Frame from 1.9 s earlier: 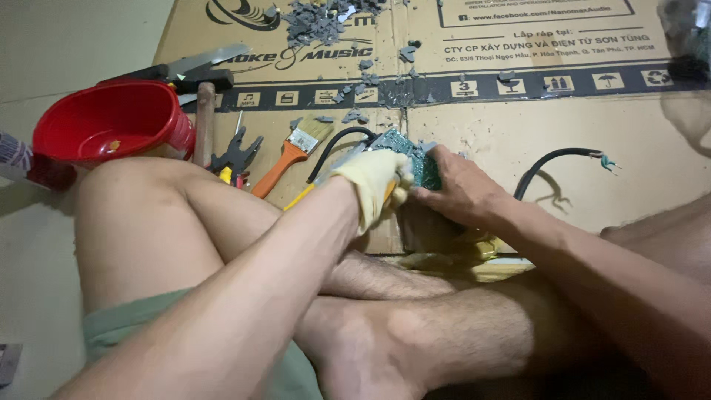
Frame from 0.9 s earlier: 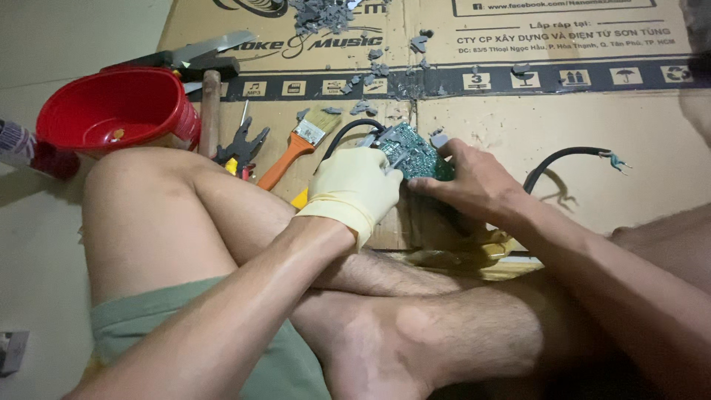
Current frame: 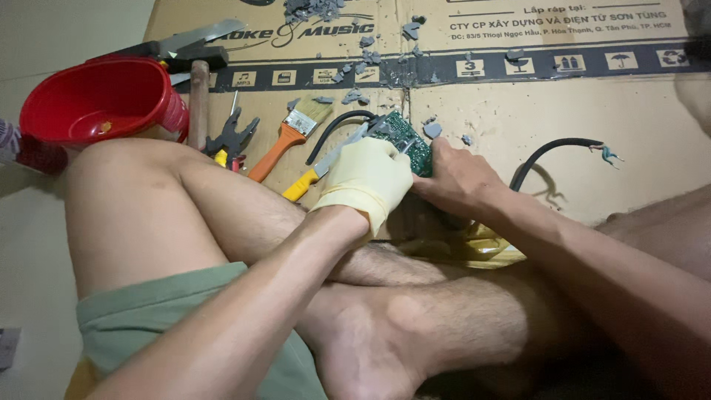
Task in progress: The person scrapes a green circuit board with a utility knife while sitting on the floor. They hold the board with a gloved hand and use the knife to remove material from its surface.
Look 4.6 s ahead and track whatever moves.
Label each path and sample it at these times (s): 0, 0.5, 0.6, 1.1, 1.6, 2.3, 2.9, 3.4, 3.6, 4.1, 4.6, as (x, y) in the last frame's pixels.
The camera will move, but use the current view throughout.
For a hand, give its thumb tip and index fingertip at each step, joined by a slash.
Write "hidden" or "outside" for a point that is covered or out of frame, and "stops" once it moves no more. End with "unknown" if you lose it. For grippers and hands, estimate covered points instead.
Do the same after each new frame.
orange utility knife: (404, 151) (407, 151) (408, 152) (395, 144) (390, 172) (388, 165) (389, 172) (390, 169) (388, 172) (384, 179) (391, 168)
left hand: (399, 157)/(403, 166) (404, 160)/(406, 167) (407, 162)/(410, 169) (396, 155)/(401, 160) (384, 178)/(395, 182) (380, 178)/(391, 177) (382, 187)/(393, 177) (372, 191)/(377, 182) (376, 191)/(379, 198) (386, 181)/(395, 173) (381, 190)/(391, 177)
right hand: (397, 178)/(432, 162) (402, 175)/(434, 163) (400, 176)/(435, 164) (402, 174)/(433, 158) (403, 184)/(426, 148) stops

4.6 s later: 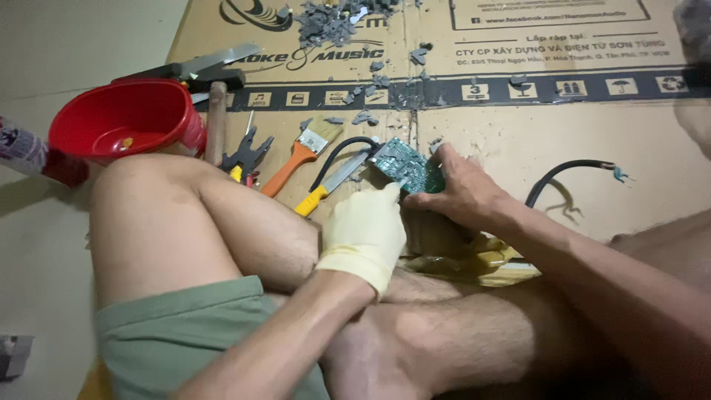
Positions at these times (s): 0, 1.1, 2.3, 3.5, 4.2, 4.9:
orange utility knife: (400, 186) (401, 190) (400, 190) (405, 177) (411, 165) (411, 168)
left hand: (391, 207)/(400, 194) (400, 197)/(409, 191) (398, 198)/(404, 194) (392, 196)/(395, 196) (410, 172)/(419, 176) (406, 174)/(415, 170)

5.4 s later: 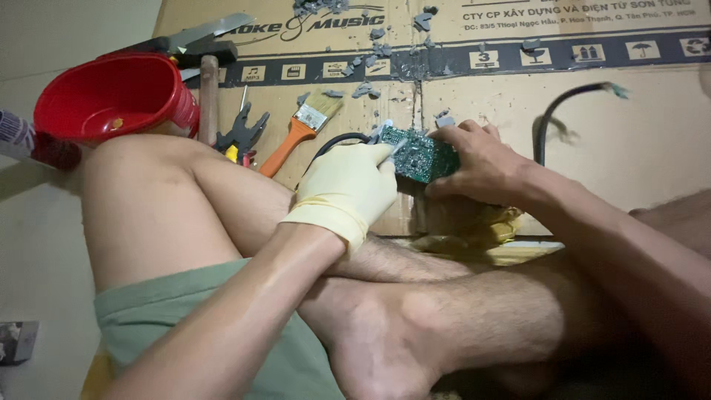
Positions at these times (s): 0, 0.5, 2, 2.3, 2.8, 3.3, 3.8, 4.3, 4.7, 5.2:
orange utility knife: (394, 150) (403, 133) (403, 139) (407, 140) (409, 142) (410, 147) (420, 145) (393, 149) (401, 151) (392, 151)
left hand: (390, 159)/(393, 160) (389, 160)/(397, 140) (391, 165)/(402, 145) (392, 168)/(406, 140) (382, 173)/(405, 146) (384, 176)/(409, 155) (395, 179)/(417, 152) (382, 181)/(392, 160) (389, 179)/(398, 167) (384, 174)/(397, 161)
right hand: (427, 192)/(434, 138) (422, 193)/(430, 137) (421, 190)/(432, 140) (422, 189)/(432, 140) (423, 189)/(432, 140) (420, 190)/(431, 141) (421, 187)/(433, 140) (420, 184)/(435, 135) stops

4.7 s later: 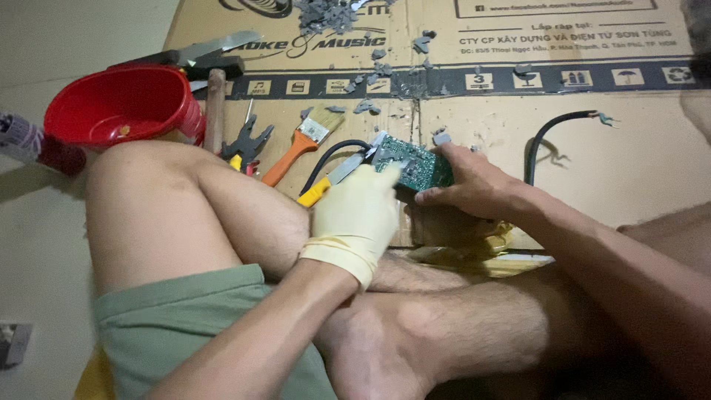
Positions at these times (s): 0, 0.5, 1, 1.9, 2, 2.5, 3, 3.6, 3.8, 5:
left hand: (389, 192)/(398, 181) (384, 187)/(396, 176) (387, 188)/(396, 172) (390, 180)/(397, 178) (390, 177)/(398, 178) (394, 173)/(394, 186) (398, 170)/(396, 181) (406, 167)/(403, 176) (408, 167)/(403, 177) (387, 185)/(386, 193)
right hand: (416, 198)/(433, 152) (414, 197)/(431, 153) (408, 182)/(427, 149) stops

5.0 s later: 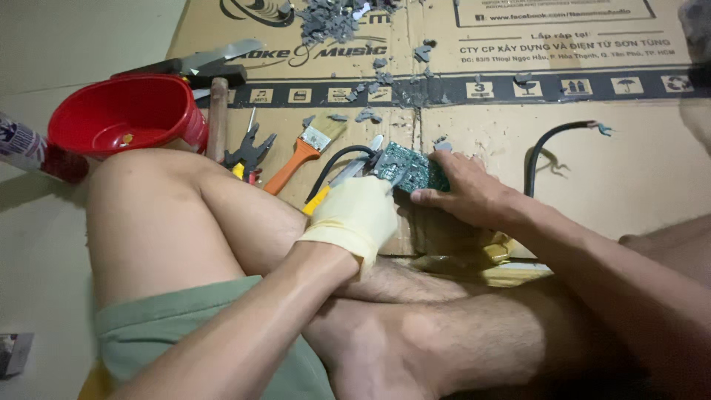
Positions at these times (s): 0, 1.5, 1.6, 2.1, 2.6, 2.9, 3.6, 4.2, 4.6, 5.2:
orange utility knife: (396, 180) hidden hidden (398, 180) (400, 177) (400, 176) (404, 181) (395, 198) (399, 182) (401, 190)
left hand: (389, 194)/(387, 201) (392, 188)/(393, 196) (400, 184)/(400, 191) (394, 180)/(400, 193) (394, 186)/(390, 196) (401, 193)/(399, 200) (399, 191)/(404, 199) (399, 188)/(398, 200) (390, 202)/(387, 208) (391, 207)/(387, 214)

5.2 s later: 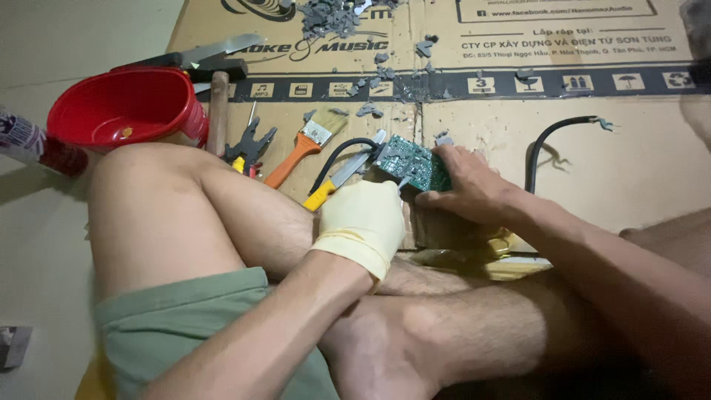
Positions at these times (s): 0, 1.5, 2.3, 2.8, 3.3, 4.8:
orange utility knife: (402, 183) hidden (386, 174) (392, 178) (392, 182) (395, 188)
left hand: (392, 201)/(388, 208) (385, 191)/(382, 203) (384, 176)/(385, 188) (390, 182)/(391, 194) (389, 190)/(391, 200) (386, 192)/(380, 198)

